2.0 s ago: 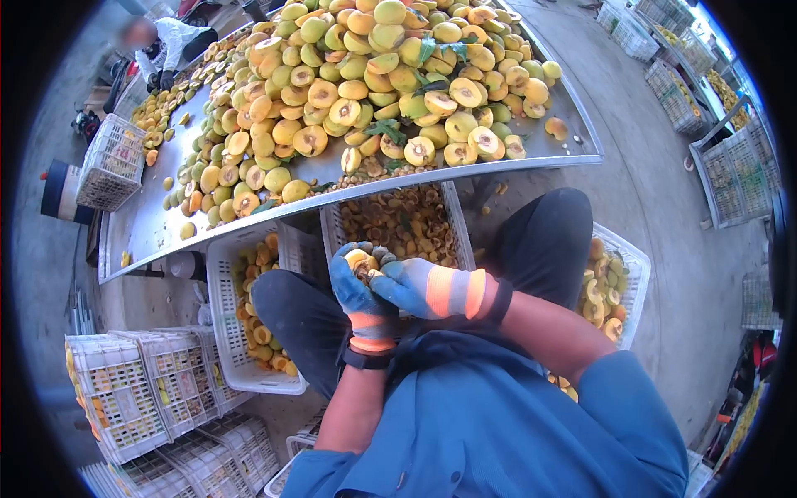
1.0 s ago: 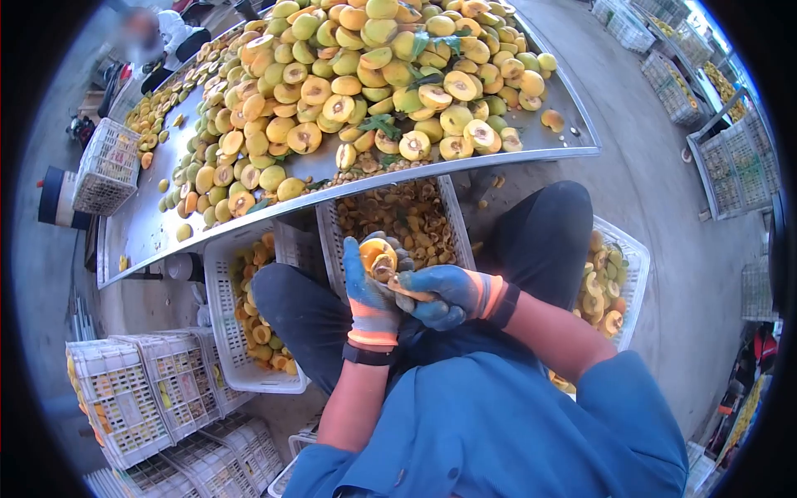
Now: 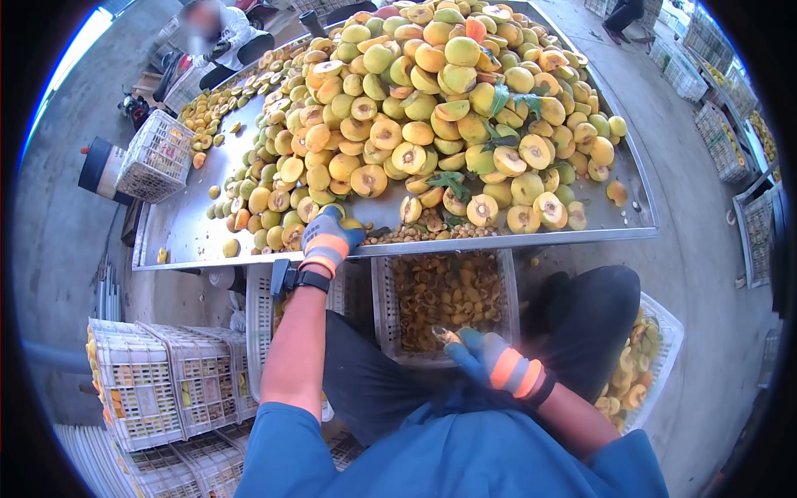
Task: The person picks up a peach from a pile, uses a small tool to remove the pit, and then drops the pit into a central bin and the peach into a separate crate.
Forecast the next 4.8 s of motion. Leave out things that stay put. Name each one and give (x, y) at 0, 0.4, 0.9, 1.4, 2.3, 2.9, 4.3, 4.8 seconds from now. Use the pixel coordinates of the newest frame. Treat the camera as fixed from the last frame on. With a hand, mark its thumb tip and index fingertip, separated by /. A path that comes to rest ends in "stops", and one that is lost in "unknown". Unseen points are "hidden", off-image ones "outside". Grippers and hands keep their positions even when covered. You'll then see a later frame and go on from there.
small pitting tool: (446, 336) (442, 315) (437, 333) (436, 346) (430, 337) (458, 340) (458, 350) (441, 348)
yellow peach half: (340, 219) (355, 253) (415, 324) (423, 331) (413, 326) hidden hidden hidden
pale yellow peach half: (410, 209) (410, 209) (410, 209) (410, 209) (410, 209) (410, 209) (436, 333) (425, 348)
left hand: (362, 231)/(340, 215) (362, 272)/(359, 233) (385, 318)/(408, 292) (385, 321)/(418, 309) (395, 314)/(403, 293) (392, 218)/(382, 209) (438, 318)/(433, 306) (429, 333)/(431, 322)
right hand: (453, 348)/(456, 349) (447, 334)/(445, 333) (440, 349)/(440, 346) (437, 371)/(434, 357) (439, 351)/(454, 347) (460, 350)/(468, 351) (450, 370)/(450, 352) (446, 366)/(446, 359)

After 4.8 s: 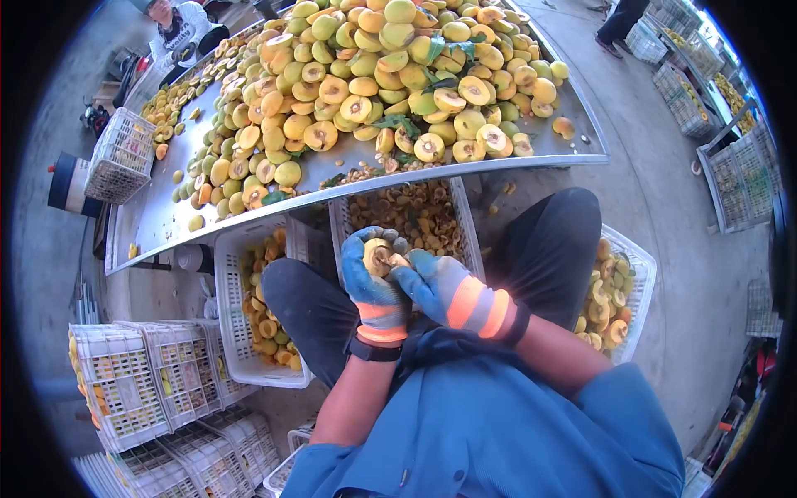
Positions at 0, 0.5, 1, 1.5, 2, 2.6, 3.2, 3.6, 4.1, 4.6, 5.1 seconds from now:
small pitting tool: (395, 260) (396, 267) (405, 276) (411, 276) (421, 271) (430, 263) (448, 232) (460, 165) (412, 243) (400, 252) (402, 254)
pale yellow peach half: (376, 256) (380, 260) (392, 266) (401, 265) (350, 252) hidden hidden hidden hidden hidden hidden
yellow peach half: (428, 147) (428, 147) (428, 147) (428, 147) (428, 147) (428, 147) (438, 146) (401, 171) (395, 237) (373, 249) (380, 252)
left hand: (379, 242)/(381, 233) (371, 245)/(382, 238) (348, 242)/(395, 252) (365, 240)/(401, 252) (346, 241)/(350, 236) (379, 137)/(365, 142) (443, 151)/(429, 130) (418, 165)/(408, 151) (401, 230)/(402, 217) (361, 234)/(373, 220) (358, 245)/(370, 224)
right hand: (400, 275)/(402, 275) (407, 285)/(401, 280) (410, 288)/(406, 293) (413, 281)/(420, 304) (418, 269)/(426, 300) (429, 269)/(435, 265) (447, 242)/(449, 236) (446, 186)/(443, 164) (409, 254)/(408, 239) (404, 266)/(408, 267) (405, 270)/(402, 266)

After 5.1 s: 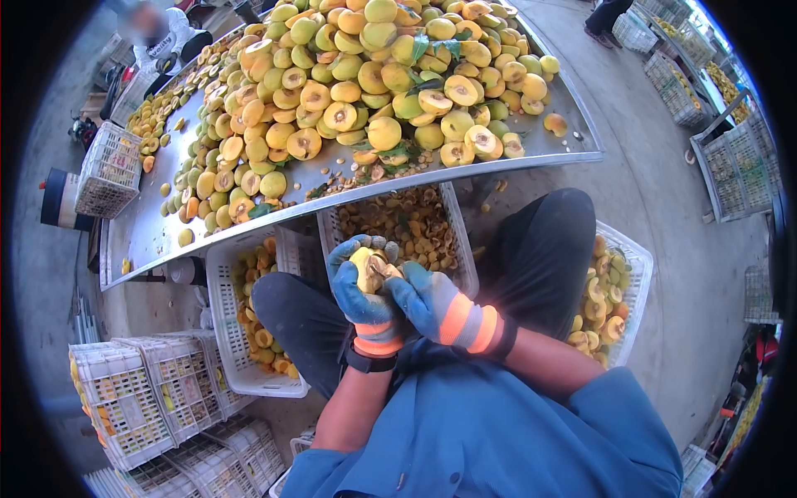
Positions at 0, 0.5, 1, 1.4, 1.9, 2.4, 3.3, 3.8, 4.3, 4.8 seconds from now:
small pitting tool: (390, 271) (389, 270) (390, 276) (393, 288) (415, 308) (412, 291) (398, 219) (400, 258) (399, 276) (396, 282)
yellow peach half: (367, 268) (373, 267) (377, 268) (383, 275) (398, 279) (221, 292) hidden hidden hidden hidden
large yellow peach half: (384, 133) (384, 133) (384, 133) (384, 133) (384, 133) (384, 133) (348, 203) (367, 246) (378, 269) (383, 269)
left hand: (344, 265)/(356, 241) (369, 256)/(372, 248) (357, 250)/(382, 249) (347, 251)/(386, 257) (371, 248)/(402, 260) (235, 265)/(222, 259) (319, 199)/(360, 179) (340, 252)/(358, 221) (350, 258)/(374, 243) (345, 257)/(379, 247)
right hand: (393, 288)/(391, 283) (397, 296)/(385, 285) (396, 293)/(390, 292) (391, 292)/(404, 320) (405, 296)/(419, 320) (410, 297)/(424, 299) (405, 245)/(398, 236) (401, 266)/(396, 283) (400, 293)/(391, 287) (405, 302)/(397, 301)

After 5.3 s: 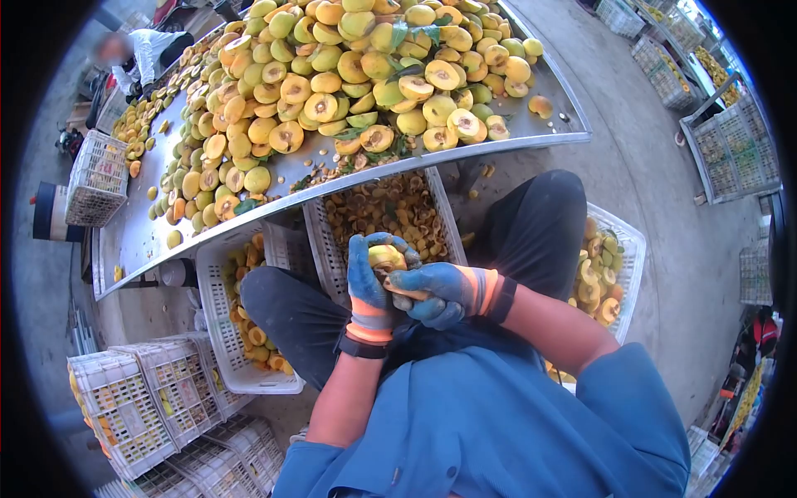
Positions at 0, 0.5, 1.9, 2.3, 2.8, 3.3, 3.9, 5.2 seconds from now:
small pitting tool: (402, 289) (395, 281) (389, 251) (386, 262) (387, 265) (386, 273) (389, 277) (375, 226)
large yellow peach half: (385, 260) (206, 272) hidden hidden hidden hidden hidden hidden
yellow-orange peach half: (376, 138) (376, 138) (358, 250) (364, 261) (370, 261) (376, 259) (313, 257) hidden
yellow-orange peach half: (347, 144) (347, 144) (347, 144) (347, 144) (347, 144) (347, 144) (347, 144) (354, 222)
left hand: (350, 238)/(387, 237) (222, 241)/(203, 237) (335, 246)/(361, 223) (344, 252)/(363, 236) (362, 246)/(374, 240) (344, 240)/(377, 244) (314, 243)/(313, 238) (327, 218)/(347, 198)
right hand: (394, 275)/(404, 304) (395, 289)/(405, 288) (391, 262)/(392, 263) (385, 275)/(381, 281) (390, 282)/(381, 280) (385, 286)/(390, 295) (401, 280)/(410, 298) (376, 239)/(372, 231)

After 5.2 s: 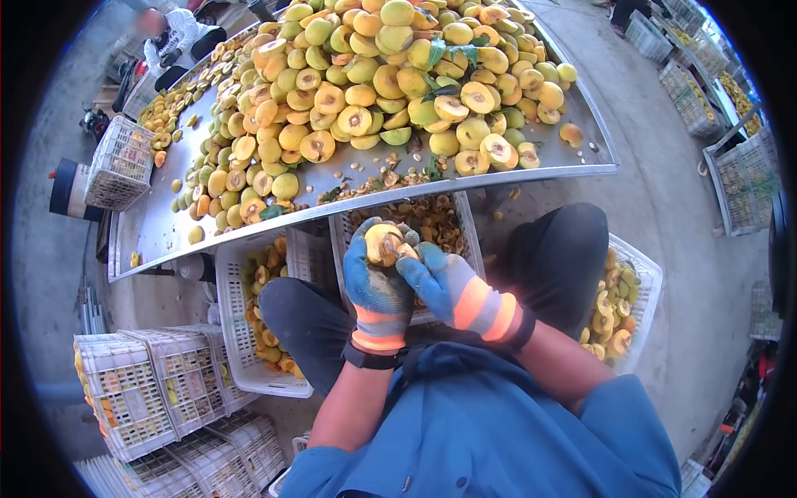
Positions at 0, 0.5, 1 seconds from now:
small pitting tool: (405, 251) (404, 274) (405, 279)
yellow-orange peach half: (384, 244) (387, 266) (391, 268)
left hand: (358, 239)/(379, 221) (372, 259)/(389, 248) (373, 253)/(395, 257)
right hand: (405, 265)/(401, 256) (406, 294)/(398, 277) (416, 306)/(405, 290)

